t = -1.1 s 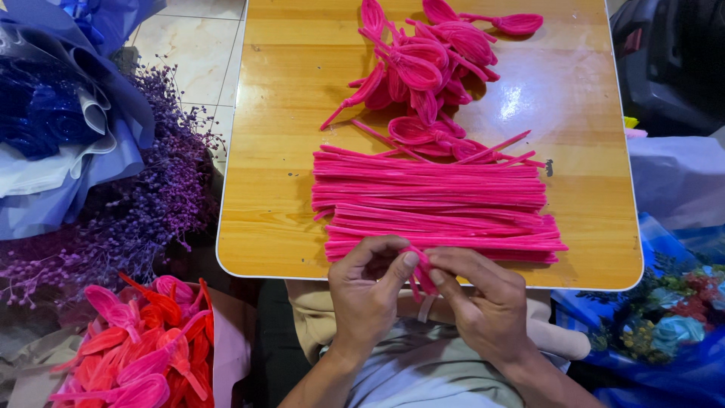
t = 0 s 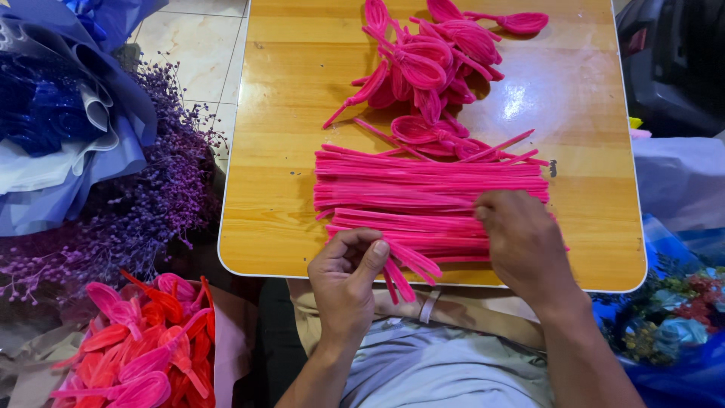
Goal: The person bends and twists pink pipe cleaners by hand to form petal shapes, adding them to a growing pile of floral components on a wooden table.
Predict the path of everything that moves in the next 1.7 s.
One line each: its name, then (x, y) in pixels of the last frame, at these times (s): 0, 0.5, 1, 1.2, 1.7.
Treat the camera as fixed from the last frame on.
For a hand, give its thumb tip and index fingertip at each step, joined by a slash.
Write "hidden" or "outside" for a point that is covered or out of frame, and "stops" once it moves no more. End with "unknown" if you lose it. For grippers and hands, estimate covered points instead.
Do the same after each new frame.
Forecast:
folded pink pipe cleaner bunch: (401, 265) (416, 279) (421, 293) (412, 304) (419, 334)
long pink pipe cleaner: hidden (381, 271) (414, 265) (410, 264) (454, 264)
left hand: (386, 243)/(380, 236) (393, 249)/(385, 240) (409, 258)/(412, 250) (408, 260)/(417, 259) (445, 300)/(450, 292)
right hand: (484, 211)/(481, 210) (426, 296)/(422, 297) (435, 284)/(433, 278) (464, 278)/(447, 271) (458, 271)/(447, 273)

